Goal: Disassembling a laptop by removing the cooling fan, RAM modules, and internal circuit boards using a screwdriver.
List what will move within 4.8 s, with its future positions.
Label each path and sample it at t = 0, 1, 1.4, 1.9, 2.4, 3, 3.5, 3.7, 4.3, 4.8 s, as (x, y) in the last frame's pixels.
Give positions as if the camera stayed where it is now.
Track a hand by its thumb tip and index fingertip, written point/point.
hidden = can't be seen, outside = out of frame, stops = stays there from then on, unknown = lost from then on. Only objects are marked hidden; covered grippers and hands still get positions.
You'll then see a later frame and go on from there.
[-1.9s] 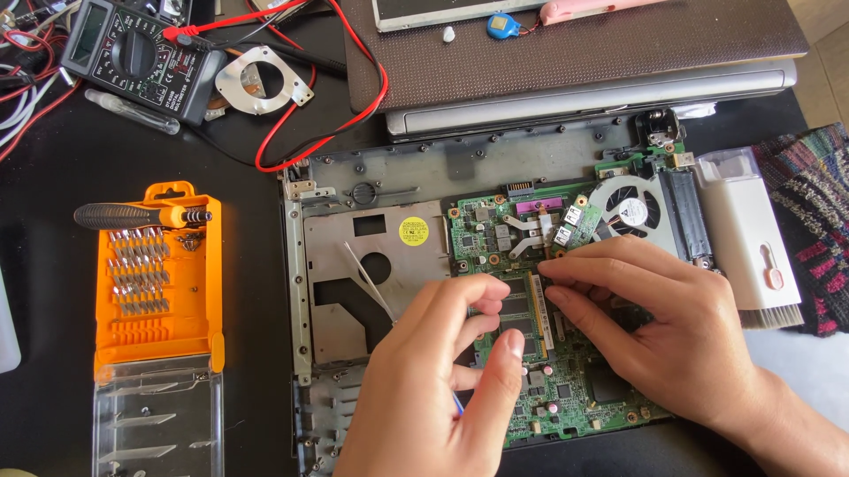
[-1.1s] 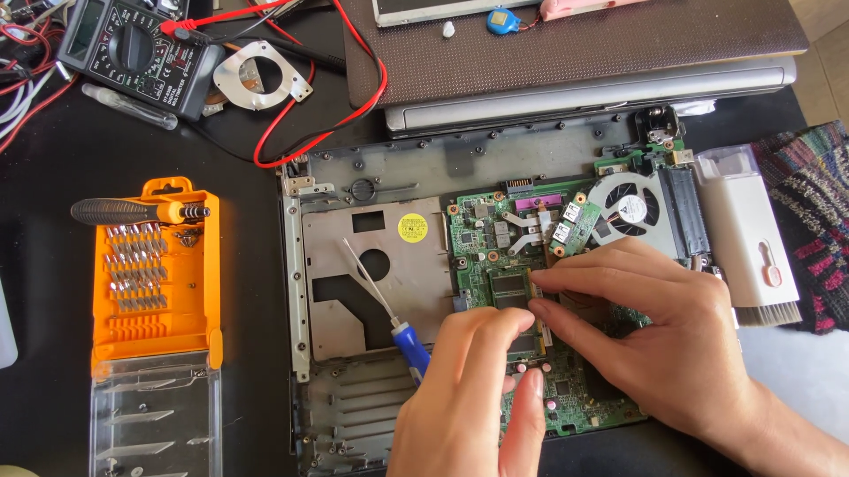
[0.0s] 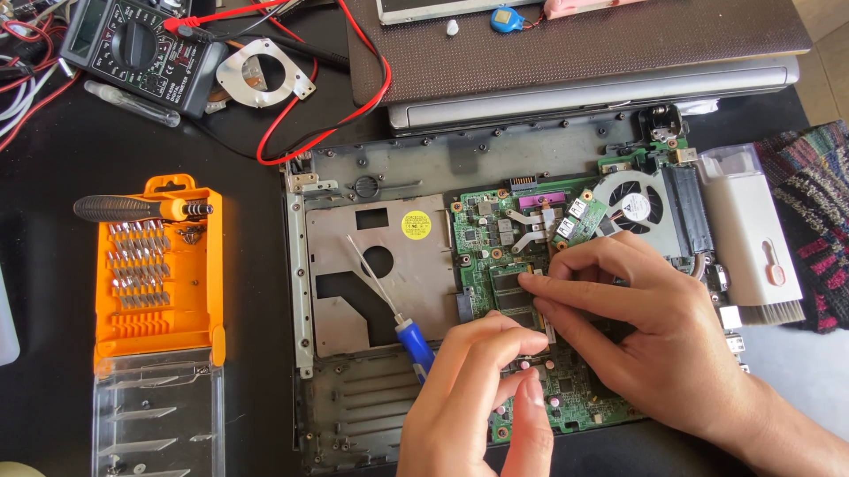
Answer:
left hand: (524, 379)/(551, 351) (527, 384)/(550, 358) (522, 380)/(543, 358) (532, 400)/(558, 376) (550, 410)/(552, 386) (569, 444)/(553, 416) (584, 461)/(565, 421) (581, 445)/(572, 427) (586, 443)/(599, 437) (547, 441)/(555, 448)
right hand: (545, 303)/(520, 282) (544, 302)/(526, 280) (540, 313)/(525, 283) (541, 327)/(524, 280) (550, 308)/(524, 284) (545, 307)/(528, 277) (546, 304)/(531, 278) (551, 301)/(533, 278) (549, 304)/(527, 280) (628, 265)/(589, 221)

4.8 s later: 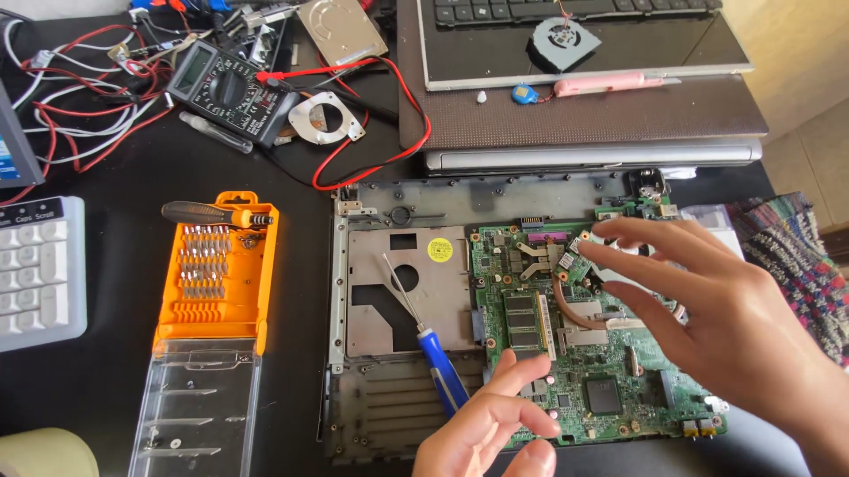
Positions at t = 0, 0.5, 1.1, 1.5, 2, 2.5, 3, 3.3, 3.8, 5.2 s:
small green USB circuit board: (577, 258) (581, 259) (474, 402) (463, 405) (466, 399) (461, 396) (404, 433) (347, 415) (333, 410) (340, 404)
left hand: (545, 435)/(552, 443) (403, 421)/(420, 418) (455, 421)/(449, 396) (441, 415)/(437, 391) (443, 405)/(440, 383) (455, 417)/(474, 391) (400, 435)/(392, 412) (345, 437)/(336, 392) (323, 432)/(323, 392) (327, 417)/(331, 392)
right hand: (614, 291)/(583, 252) (597, 269)/(574, 250) (486, 444)/(479, 401) (495, 428)/(474, 389) (495, 425)/(478, 383) (463, 436)/(469, 398) outside/(406, 427) (347, 463)/(345, 414) (328, 450)/(330, 407) (343, 409)/(341, 407)

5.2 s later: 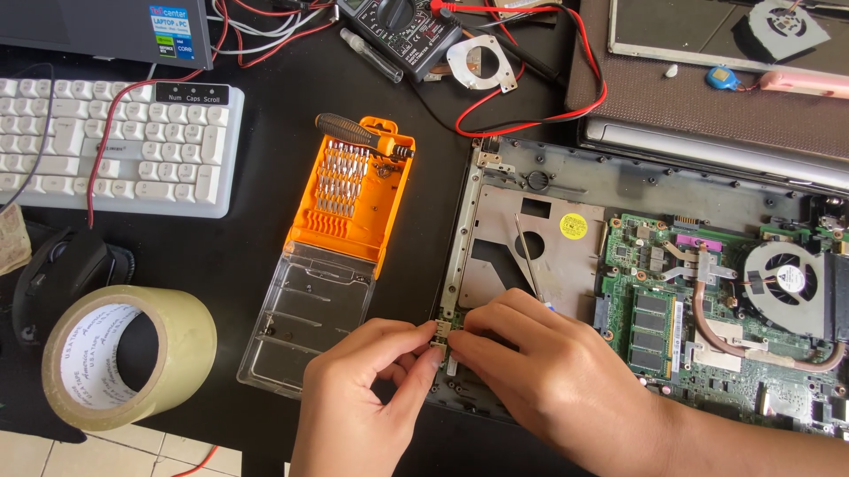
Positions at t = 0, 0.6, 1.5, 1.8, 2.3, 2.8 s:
blue-handled screwdriver: (544, 302) (544, 302) (516, 316) (521, 311) (246, 438) (126, 332)
left hand: (436, 352)/(445, 329) (437, 350)/(444, 332) (426, 365)/(446, 345) (468, 416)/(440, 351) (219, 466)/(242, 412) (151, 318)/(158, 331)
right hand: (462, 349)/(458, 346) (518, 340)/(511, 297) (516, 317)/(494, 302) (532, 305)/(495, 296) (479, 445)/(453, 446) (518, 419)/(498, 433)

